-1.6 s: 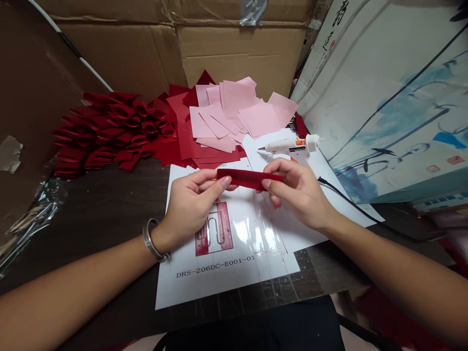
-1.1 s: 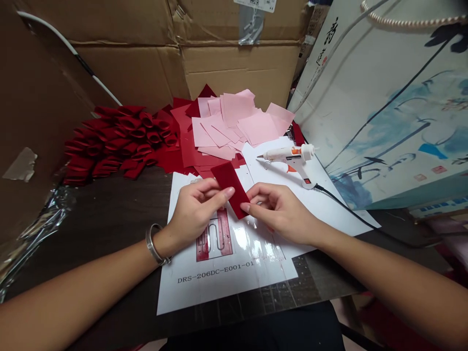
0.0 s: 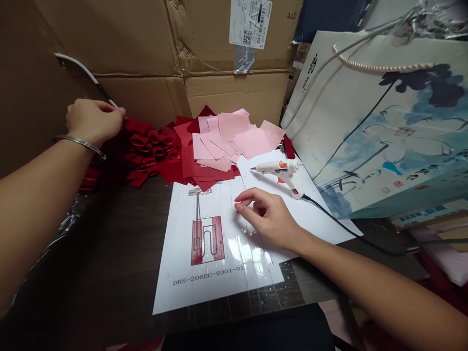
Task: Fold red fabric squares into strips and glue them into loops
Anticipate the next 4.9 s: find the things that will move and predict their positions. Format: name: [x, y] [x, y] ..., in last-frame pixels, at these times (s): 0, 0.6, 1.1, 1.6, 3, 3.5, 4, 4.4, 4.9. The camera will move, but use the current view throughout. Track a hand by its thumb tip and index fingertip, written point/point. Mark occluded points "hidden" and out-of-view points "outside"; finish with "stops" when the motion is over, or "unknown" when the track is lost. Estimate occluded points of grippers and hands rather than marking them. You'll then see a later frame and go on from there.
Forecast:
red fabric piece: hidden hidden hidden [243, 191] [238, 200] [231, 202] [229, 205] stops
left hand: [130, 112]/[120, 114] [203, 171]/[193, 163] [194, 166]/[190, 172] [231, 183]/[227, 187] [222, 193]/[223, 187] [221, 195]/[223, 195] [219, 194]/[225, 191] [222, 203]/[226, 195] [225, 198]/[230, 191]
right hand: [237, 206]/[237, 205] [239, 208]/[237, 209] [239, 208]/[237, 209] [241, 196]/[242, 179] [261, 183]/[252, 184] [233, 233]/[231, 212] [233, 240]/[228, 218] [238, 227]/[232, 211] [238, 231]/[231, 214]

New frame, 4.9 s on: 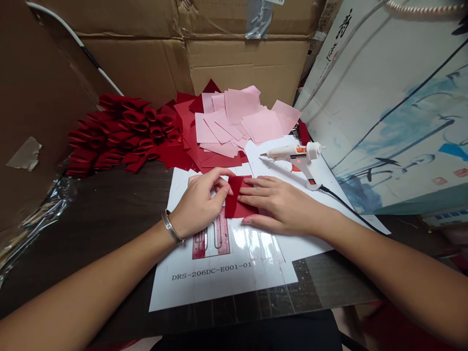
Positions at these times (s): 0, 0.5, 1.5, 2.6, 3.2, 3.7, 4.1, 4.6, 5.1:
red fabric piece: [237, 197] [243, 194] [244, 193] [246, 193] [246, 193] [246, 192] [242, 191] [243, 189] [245, 193]
left hand: [230, 186]/[236, 179] [233, 192]/[238, 191] [233, 197]/[243, 191] [235, 200]/[242, 198] [240, 203]/[245, 198] [241, 205]/[244, 198] [243, 204]/[245, 185] [236, 206]/[245, 184] [225, 204]/[245, 186]
right hand: [245, 224]/[236, 205] [250, 204]/[245, 196] [253, 203]/[248, 194] [258, 199]/[250, 188] [255, 199]/[247, 187] [261, 191]/[250, 189] [253, 205]/[240, 203] [254, 211]/[242, 209] [258, 221]/[249, 224]

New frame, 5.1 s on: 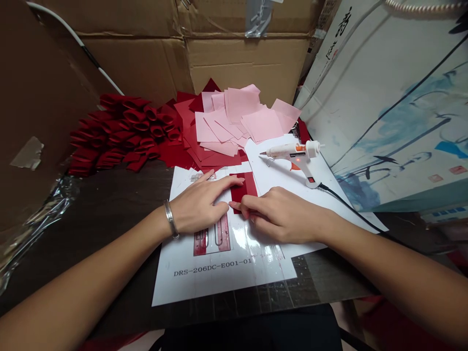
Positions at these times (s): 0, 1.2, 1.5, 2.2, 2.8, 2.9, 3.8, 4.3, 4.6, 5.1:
white hot glue gun: [295, 153] [295, 153] [295, 153] [295, 153] [295, 153] [295, 153] [296, 151] [283, 156] stops
left hand: [225, 201]/[244, 184] [242, 208]/[243, 181] [243, 207]/[241, 170] [223, 191]/[237, 176] [232, 186]/[241, 183] [233, 187]/[242, 183] [238, 197]/[241, 182] stops
right hand: [257, 217]/[248, 221] [254, 210]/[230, 202] [256, 211]/[230, 203] [255, 212]/[230, 206] [252, 216]/[231, 203] [252, 219]/[231, 205] [292, 163]/[304, 172] [279, 167]/[286, 174] [280, 167]/[285, 172] [278, 167]/[281, 170]

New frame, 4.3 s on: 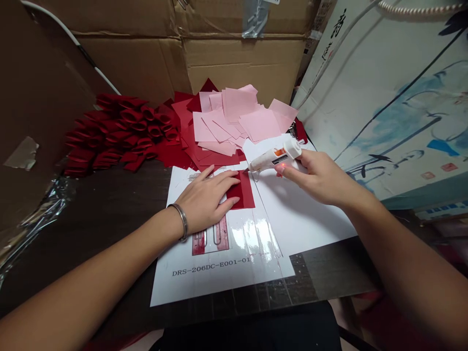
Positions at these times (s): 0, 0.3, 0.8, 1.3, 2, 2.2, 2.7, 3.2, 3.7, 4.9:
white hot glue gun: [280, 156] [280, 156] [279, 155] [280, 157] [281, 158] [289, 154] [286, 172] [287, 174] [286, 172] [281, 170]
right hand: [277, 167]/[283, 173] [278, 167]/[283, 172] [276, 167]/[278, 170] [276, 169]/[280, 173] [277, 171]/[280, 175] [284, 166]/[288, 174] [284, 183]/[292, 189] [283, 187]/[295, 192] [282, 186]/[290, 189] [280, 182]/[283, 182]

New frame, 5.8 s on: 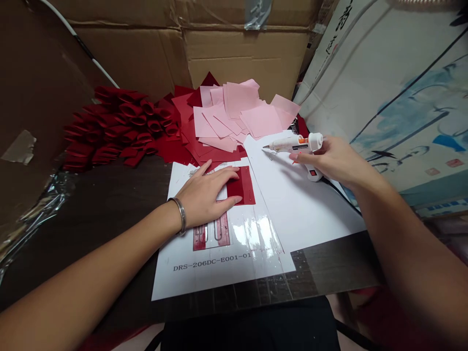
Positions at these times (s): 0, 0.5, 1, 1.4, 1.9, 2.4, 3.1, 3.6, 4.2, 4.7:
left hand: [240, 198]/[239, 181] [241, 198]/[239, 181] [241, 197]/[240, 181] [239, 199]/[237, 182] [234, 195]/[236, 182] [228, 191]/[227, 180] [228, 190]/[226, 179] [227, 190]/[227, 179] [227, 191]/[233, 180] [226, 191]/[237, 186]
right hand: [293, 155]/[297, 154] [272, 152]/[260, 173] [261, 169]/[254, 185] [253, 187]/[242, 182] [245, 189]/[233, 179] [239, 194]/[232, 180] [238, 197]/[230, 181] [236, 198]/[228, 183] [238, 198]/[230, 189] [230, 245]/[233, 204]

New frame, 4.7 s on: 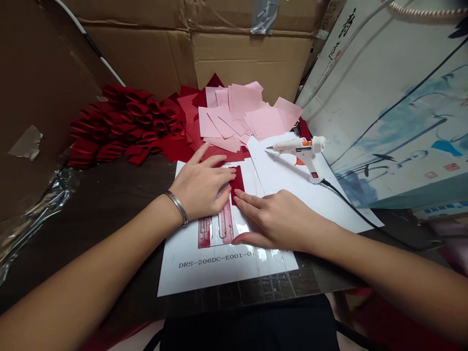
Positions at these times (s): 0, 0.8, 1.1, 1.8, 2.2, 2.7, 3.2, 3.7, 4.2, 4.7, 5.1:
red fabric piece: [238, 183] [237, 186] [248, 188] [254, 193] [253, 196] [247, 188] [253, 185] [255, 185] [254, 190] stops
left hand: [231, 190]/[241, 186] [234, 179]/[232, 170] [241, 174]/[236, 166] [254, 196]/[265, 196] [256, 202]/[266, 196] [248, 191]/[257, 190] [248, 193]/[266, 181] [251, 194]/[267, 183] [248, 195]/[267, 187] [250, 194]/[263, 189] [248, 194]/[263, 191]
right hand: [235, 243]/[237, 203] [239, 206]/[236, 190] [244, 195]/[241, 185] [256, 190]/[244, 189] [256, 189]/[245, 191] [257, 199]/[261, 192] [266, 187]/[261, 189] [268, 188]/[264, 188] [266, 193]/[260, 192] [264, 198]/[259, 192] [264, 199]/[257, 195]

